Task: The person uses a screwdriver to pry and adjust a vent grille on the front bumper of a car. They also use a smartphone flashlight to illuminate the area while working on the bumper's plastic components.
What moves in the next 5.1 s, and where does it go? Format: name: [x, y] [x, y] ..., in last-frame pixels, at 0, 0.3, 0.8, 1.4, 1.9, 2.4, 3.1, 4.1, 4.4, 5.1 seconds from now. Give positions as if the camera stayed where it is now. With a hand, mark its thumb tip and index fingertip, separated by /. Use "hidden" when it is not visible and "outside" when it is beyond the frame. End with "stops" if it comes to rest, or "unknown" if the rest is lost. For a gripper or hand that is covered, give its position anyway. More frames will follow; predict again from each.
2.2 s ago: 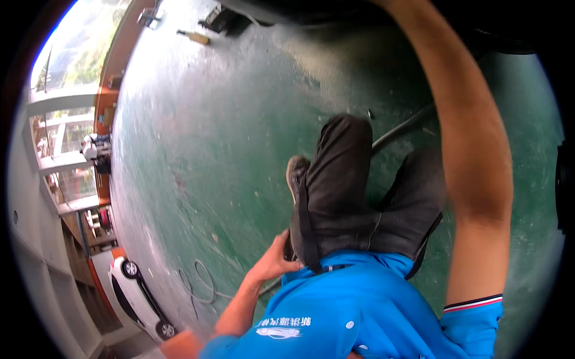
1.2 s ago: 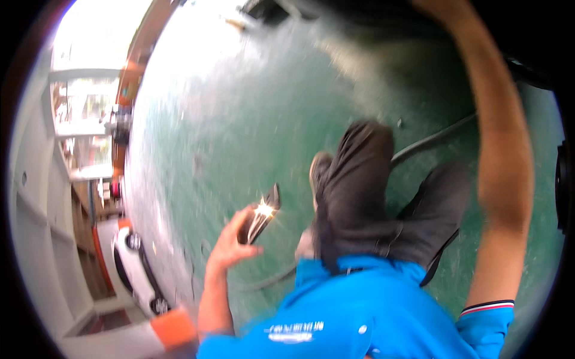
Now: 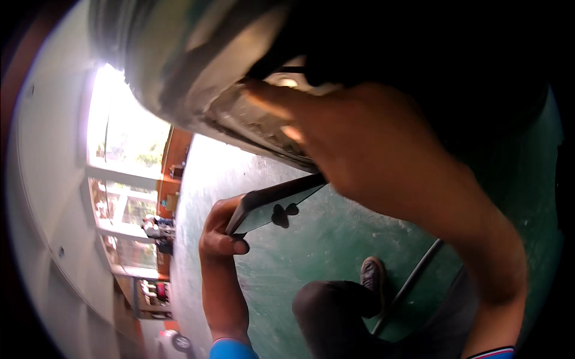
black smartphone with flashlight: [274, 203] [247, 209] [258, 204] [261, 209] [272, 221] [246, 234] [246, 227] [231, 256] [236, 255] [314, 263]
screwdriver with black and blue handle: hidden [270, 86] [260, 83] [253, 80] [259, 90] [257, 92] [254, 95] [247, 97] [245, 96] [288, 92]
left hand: [236, 261]/[263, 188] [244, 265]/[264, 194] [252, 259]/[269, 198] [261, 267]/[264, 193] [260, 273]/[261, 211] [238, 291]/[263, 210] [231, 275]/[243, 210] [254, 287]/[240, 247] [247, 287]/[241, 239] [273, 296]/[311, 252]
right hand: [301, 128]/[260, 89] [324, 126]/[274, 85] [321, 123]/[275, 87] [310, 124]/[274, 85] [321, 139]/[292, 97] [280, 136]/[268, 103] [299, 156]/[289, 109] [287, 186]/[279, 114] [285, 184]/[278, 114] [318, 140]/[283, 95]

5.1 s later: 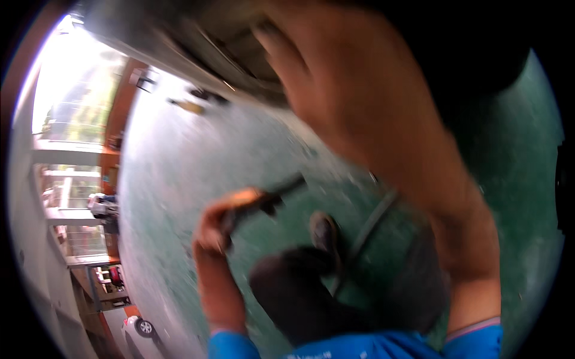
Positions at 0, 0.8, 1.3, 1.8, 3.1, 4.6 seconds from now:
black smartphone with flashlight: [265, 200] [392, 233] stops
left hand: [217, 251]/[258, 194] [366, 200]/[364, 190] [332, 112]/[273, 113] [330, 249]/[294, 221] [308, 192]/[276, 188] [380, 26]/outside
right hand: [280, 36]/outside [393, 48]/outside [419, 72]/outside [421, 66]/outside [380, 52]/outside unknown

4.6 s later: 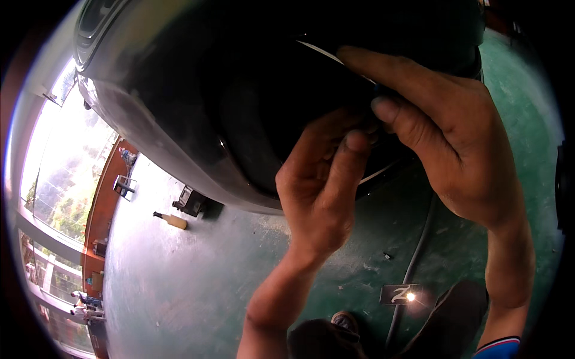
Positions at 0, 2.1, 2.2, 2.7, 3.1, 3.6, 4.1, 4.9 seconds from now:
screwdriver with black and blue handle: [368, 83] [383, 138] [393, 143] [390, 115] [385, 101] [389, 103] [382, 111] [382, 140]
left hand: [357, 140]/[356, 107] [346, 99]/[406, 118] [361, 102]/[416, 126] [369, 106]/[425, 126] [375, 108]/[419, 126] [387, 116]/[425, 141] [379, 116]/[422, 141] [366, 112]/[386, 113]

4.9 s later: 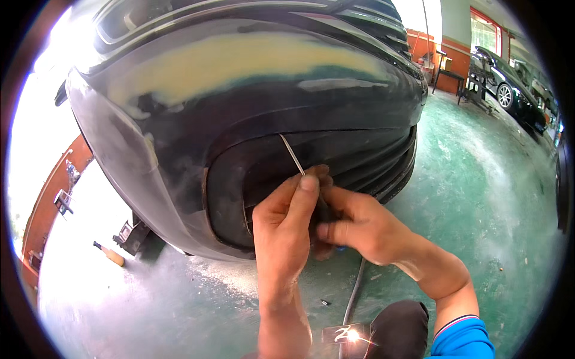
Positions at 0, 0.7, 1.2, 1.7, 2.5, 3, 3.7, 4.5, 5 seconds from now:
screwdriver with black and blue handle: [316, 197] [363, 166] [408, 157] [429, 139] [414, 94] [410, 93] [379, 80] [382, 82] [386, 100]
left hand: [306, 177]/[321, 177] [242, 168]/[240, 184] [259, 163]/[259, 196] [255, 166]/[258, 198] [261, 219]/[257, 218] [208, 196]/[214, 214] [213, 201]/[219, 218] [309, 178]/[304, 165] [270, 199]/[279, 190]
right hand: [316, 224]/[308, 211] [351, 192]/[354, 178] [389, 168]/[389, 154] [408, 150]/[402, 135] [378, 105]/[379, 91] [374, 110]/[385, 99] [345, 105]/[369, 107] [344, 95]/[369, 101] [346, 113]/[362, 114]

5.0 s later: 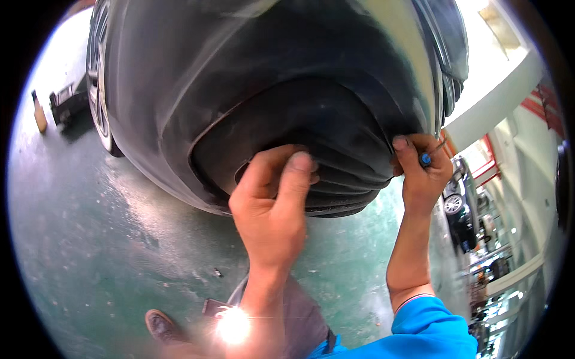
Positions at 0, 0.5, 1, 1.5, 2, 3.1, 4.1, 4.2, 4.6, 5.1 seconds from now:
screwdriver with black and blue handle: [429, 156] [378, 207] [343, 233] [261, 262] [261, 265] [216, 197] [377, 189] [374, 199] [352, 209] [376, 191]
left hand: [304, 156]/[306, 151] [274, 162]/[271, 156] [251, 37]/[216, 12] [243, 128]/[293, 29] [224, 150]/[234, 62] [236, 112]/[298, 9] [348, 121]/[412, 43] [354, 124]/[416, 50] [331, 101]/[403, 47] [286, 107]/[284, 35]
right hand: [396, 138]/[401, 148] [354, 205]/[362, 199] [328, 240]/[329, 227] [264, 276]/[260, 262] [267, 278]/[260, 262] [230, 219]/[203, 194] [359, 179]/[364, 173] [355, 191]/[362, 183] [350, 215]/[342, 207] [375, 197]/[367, 165]

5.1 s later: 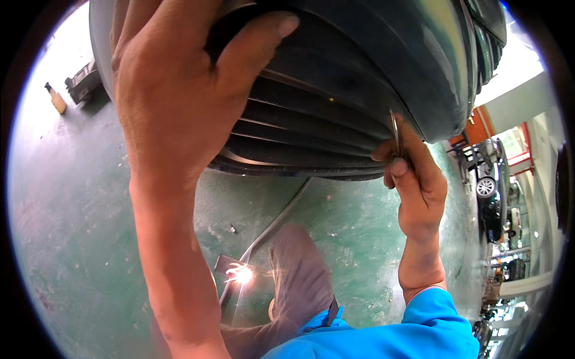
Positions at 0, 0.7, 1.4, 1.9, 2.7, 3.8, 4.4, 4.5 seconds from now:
screwdriver with black and blue handle: [398, 154] [401, 140] [394, 124] [394, 131] [402, 132] [403, 131] [369, 125] [374, 135]
left hand: [270, 43]/outside [293, 59]/[267, 3] [308, 50]/[291, 21] [317, 72]/[302, 60] [389, 117]/[391, 114] [388, 103]/[393, 120] [353, 119]/[368, 135] [360, 126]/[374, 144]
right hand: [397, 162]/[390, 120] [392, 152]/[397, 102] [381, 136]/[392, 87] [387, 144]/[386, 88] [399, 143]/[397, 99] [405, 149]/[401, 108] [398, 86]/[422, 98] [399, 91]/[424, 103]

